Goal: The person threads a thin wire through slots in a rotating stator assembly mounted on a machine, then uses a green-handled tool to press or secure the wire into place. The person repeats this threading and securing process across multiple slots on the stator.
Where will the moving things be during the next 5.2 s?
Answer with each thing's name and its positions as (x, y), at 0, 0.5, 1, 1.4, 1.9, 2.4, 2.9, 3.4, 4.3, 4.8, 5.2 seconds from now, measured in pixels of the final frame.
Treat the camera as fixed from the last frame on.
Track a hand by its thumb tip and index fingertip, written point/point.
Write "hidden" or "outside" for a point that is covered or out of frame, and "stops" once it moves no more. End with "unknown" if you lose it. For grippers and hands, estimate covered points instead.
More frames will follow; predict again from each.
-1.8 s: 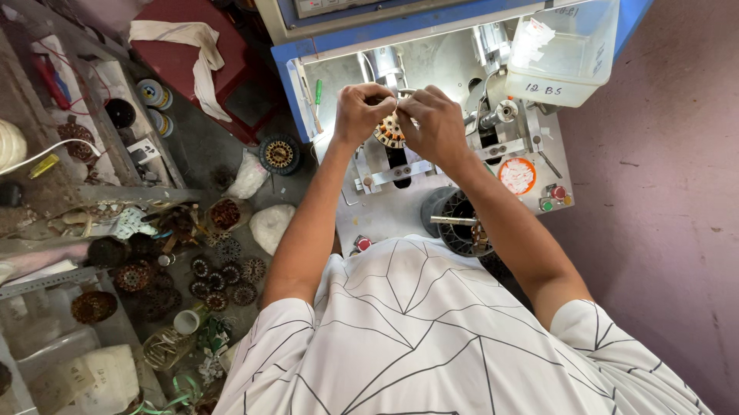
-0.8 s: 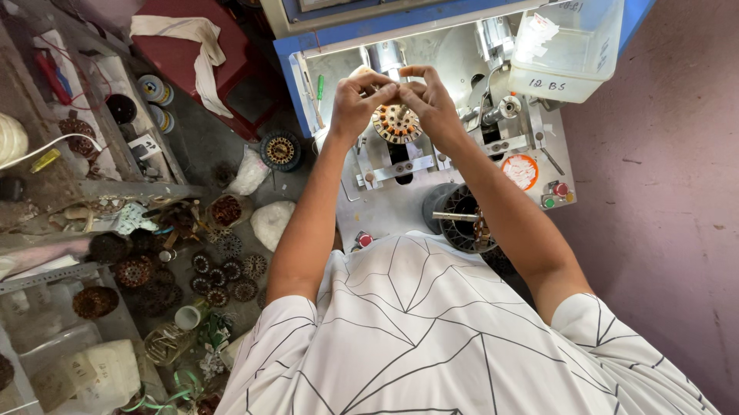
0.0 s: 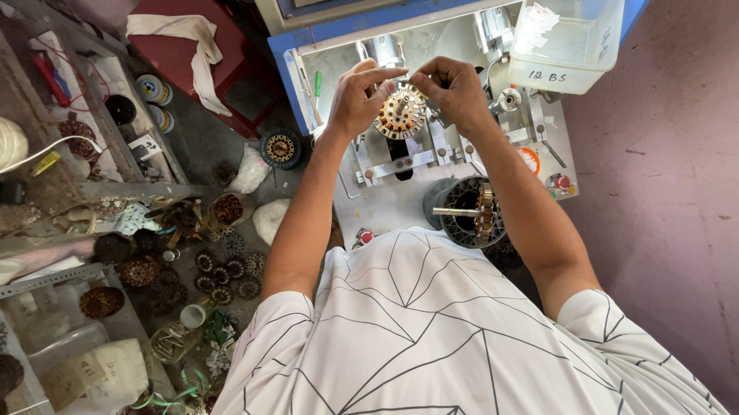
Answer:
thin white wire sleeve: (400, 80) (370, 51) (370, 59) (371, 65) (371, 71) (365, 90) (365, 208) (392, 239) (342, 305) (310, 336) (286, 371)
left hand: (393, 84)/(403, 71) (388, 86)/(389, 84) (385, 82)/(386, 81) (390, 106)/(390, 105) (368, 95)/(352, 74) (361, 109)/(359, 111) (318, 335)/(320, 330) (334, 362)/(337, 358) (340, 325)/(343, 341) (308, 372)/(307, 378) (270, 375)/(270, 379)
right hand: (415, 78)/(417, 83) (431, 69)/(429, 72) (407, 105)/(404, 110) (414, 76)/(411, 81) (424, 138)/(429, 135) (432, 138)/(433, 112) (374, 228)/(368, 225) (365, 217)/(358, 207) (370, 252)/(342, 247) (370, 303)/(356, 305) (368, 258)/(358, 257)

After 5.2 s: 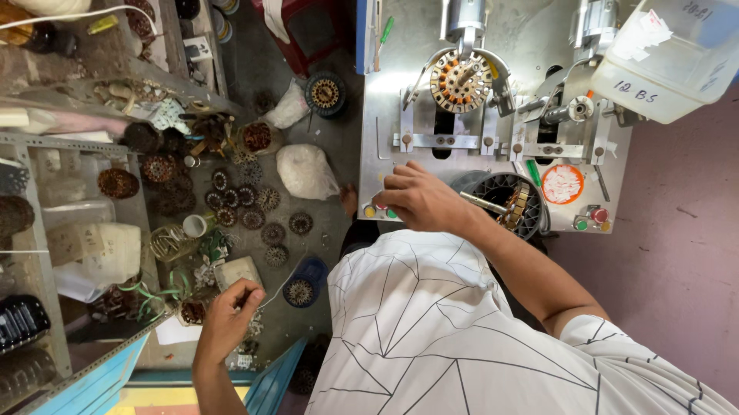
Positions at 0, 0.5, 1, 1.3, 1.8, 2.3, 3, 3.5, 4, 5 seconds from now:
thin white wire sleeve: (277, 293) (264, 258) (249, 219) (271, 189) (284, 155) (298, 157) (367, 149) (496, 164) (484, 105) (473, 114)
left hand: (262, 291)/(260, 295) (225, 254)/(223, 255) (212, 220)/(213, 222) (262, 191)/(266, 193) (276, 145)/(279, 145) (282, 156)/(284, 156) (344, 160)/(351, 159) (432, 114)/(433, 99) (466, 76)/(455, 68) (461, 74)/(451, 63)
right hand: (388, 212)/(379, 207) (376, 195)/(371, 198) (392, 93)/(388, 89) (378, 90)/(377, 72) (381, 201)/(388, 187) (405, 203)/(414, 186) (358, 183)/(354, 164) (522, 170)/(517, 157) (538, 109)/(538, 107) (522, 111)/(522, 109)

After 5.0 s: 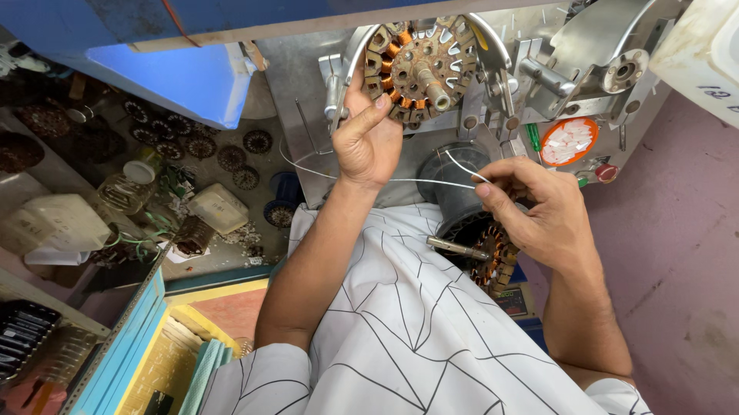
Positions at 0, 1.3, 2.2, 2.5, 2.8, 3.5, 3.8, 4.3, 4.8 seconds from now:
thin white wire sleeve: (404, 180) (395, 193) hidden hidden hidden hidden hidden hidden hidden
partly wound copper stator with shaft: (418, 67) (426, 70) (432, 71) (433, 72) (429, 73) (435, 73) stops
thin steel hex key: (524, 172) (524, 172) (524, 172) (524, 172) (519, 171) (452, 65) (441, 61) (435, 64) (442, 66)
left hand: (384, 104)/(377, 42) (386, 88)/(386, 43) (415, 100)/(400, 38) (414, 103)/(408, 44) (412, 106)/(400, 43) (417, 106)/(401, 41) (420, 106)/(404, 43) (419, 96)/(407, 47) (422, 102)/(409, 48)
right hand: (480, 186)/(483, 176) (447, 229)/(444, 214) (544, 205)/(535, 185) (559, 202)/(562, 194) (510, 189)/(519, 187) (494, 87)/(475, 71) (498, 91)/(470, 70) (478, 88)/(464, 77) (479, 93)/(466, 81)

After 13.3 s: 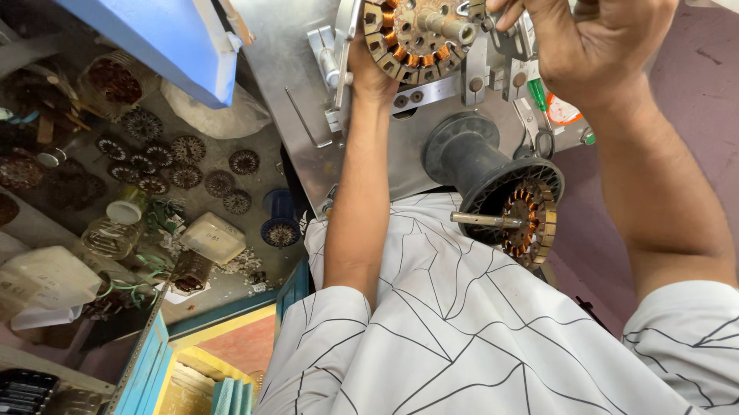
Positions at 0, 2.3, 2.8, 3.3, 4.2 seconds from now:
partly wound copper stator with shaft: (418, 29) (420, 28) (440, 51) (437, 41) (418, 40)
thin steel hex key: hidden hidden hidden (654, 15) (529, 139)
left hand: (380, 25)/(386, 3) (370, 26)/(383, 7) (417, 55)/(410, 30) (436, 59)/(429, 57) (394, 122)/(394, 106)

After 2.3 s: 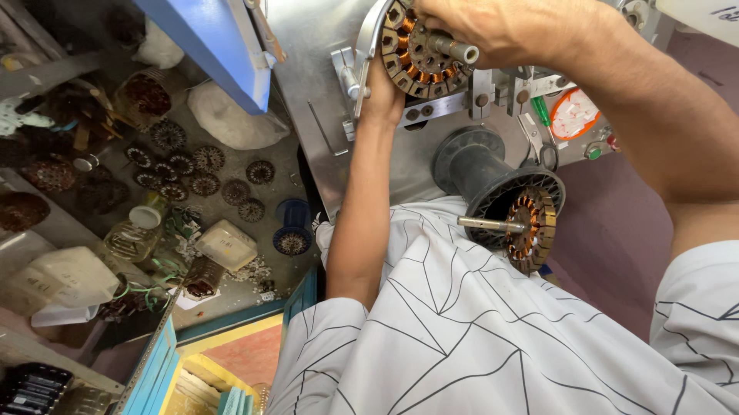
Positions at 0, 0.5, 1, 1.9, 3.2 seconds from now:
partly wound copper stator with shaft: (430, 48) (446, 67) (444, 58) (427, 56) (427, 56)
thin steel hex key: hidden hidden (629, 36) (530, 150) (581, 188)
left hand: (384, 46)/(396, 29) (425, 69)/(420, 47) (443, 74)/(436, 72) (403, 128)/(404, 112) (468, 188)/(459, 188)
right hand: (464, 35)/(431, 17) (438, 32)/(442, 19) outside/(563, 5) (519, 157)/(508, 148) (457, 137)/(438, 117)

